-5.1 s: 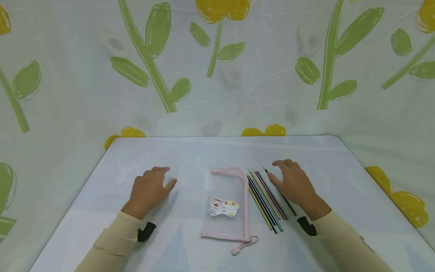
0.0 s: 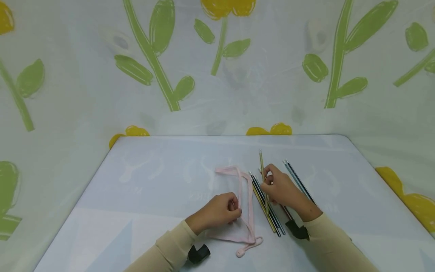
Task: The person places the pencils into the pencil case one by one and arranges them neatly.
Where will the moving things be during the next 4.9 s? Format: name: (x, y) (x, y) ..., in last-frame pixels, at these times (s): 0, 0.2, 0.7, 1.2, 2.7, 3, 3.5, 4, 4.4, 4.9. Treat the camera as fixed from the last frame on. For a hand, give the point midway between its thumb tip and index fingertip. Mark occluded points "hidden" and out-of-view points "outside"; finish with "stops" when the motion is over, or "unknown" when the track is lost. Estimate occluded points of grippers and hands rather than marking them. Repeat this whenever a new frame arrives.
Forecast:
yellow striped pencil: (264, 183) (261, 181) (252, 179) (250, 179) (241, 192) (237, 192) (233, 197) (230, 202) stops
left hand: (238, 213) (237, 210) (235, 208) (234, 204) (239, 203) (236, 202) (237, 198) (236, 200) (234, 200) (226, 200)
right hand: (263, 182) (259, 178) (250, 175) (249, 176) (240, 185) (236, 185) (232, 191) (230, 195) stops

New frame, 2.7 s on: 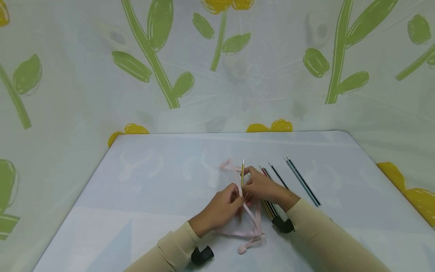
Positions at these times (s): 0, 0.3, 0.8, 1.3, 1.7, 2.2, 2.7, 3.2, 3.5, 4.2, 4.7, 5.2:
clear mesh pencil case with pink zipper: (238, 202) (236, 202) (235, 199) (234, 200) (234, 200) (232, 201) stops
yellow striped pencil: (242, 189) (238, 189) (234, 195) (231, 199) (230, 199) (229, 200) stops
left hand: (241, 200) (238, 199) (238, 196) (238, 198) (236, 197) (227, 197) (224, 198) (223, 200) stops
right hand: (241, 183) (237, 183) (233, 188) (231, 192) (230, 192) (231, 194) (229, 193) (236, 186) (246, 182) (254, 190) (253, 194) (253, 196)

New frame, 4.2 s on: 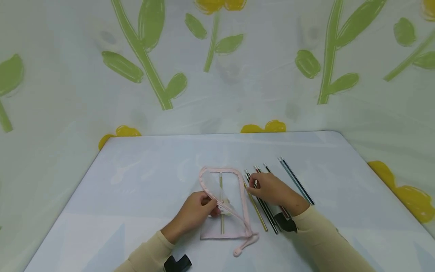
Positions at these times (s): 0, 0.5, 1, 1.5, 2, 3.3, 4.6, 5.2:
yellow striped pencil: (256, 206) (256, 206) (255, 206) (255, 206) (257, 205) (252, 188) (247, 183) (245, 184)
right hand: (248, 191) (248, 195) (248, 197) (250, 199) (252, 198) (250, 188) (246, 174) (245, 176)

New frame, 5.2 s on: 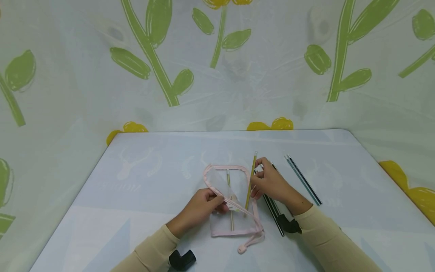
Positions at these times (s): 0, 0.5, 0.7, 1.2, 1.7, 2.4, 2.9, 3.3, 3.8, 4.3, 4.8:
yellow striped pencil: (251, 182) (248, 188) (247, 191) (241, 196) (236, 197) (235, 201) stops
right hand: (251, 174) (248, 178) (246, 179) (240, 184) (233, 186) (232, 190) (232, 189) (236, 187) (247, 182) (254, 184) (257, 189)

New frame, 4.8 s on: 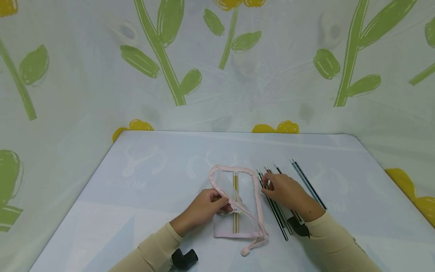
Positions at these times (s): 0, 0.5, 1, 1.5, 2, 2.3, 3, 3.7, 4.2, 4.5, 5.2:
dark blue striped pencil: (273, 209) (273, 209) (273, 209) (274, 209) (273, 207) (272, 202) (272, 191) (270, 182) (268, 175) (270, 173) (269, 170)
right hand: (262, 191) (262, 194) (263, 197) (264, 196) (265, 194) (265, 190) (266, 179) (268, 166) (269, 161) (272, 158) (274, 157)

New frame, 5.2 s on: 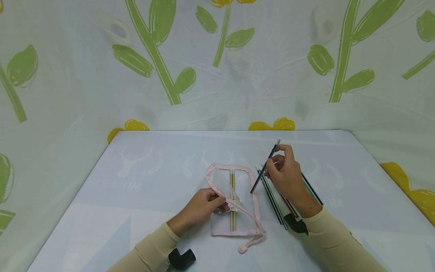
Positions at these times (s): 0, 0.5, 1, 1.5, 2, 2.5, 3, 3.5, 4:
dark blue striped pencil: (265, 167) (259, 175) (256, 180) (252, 190) (248, 195) (244, 196) (240, 199) stops
right hand: (270, 154) (265, 159) (260, 163) (255, 168) (250, 172) (244, 176) (239, 179) (237, 182) (236, 184)

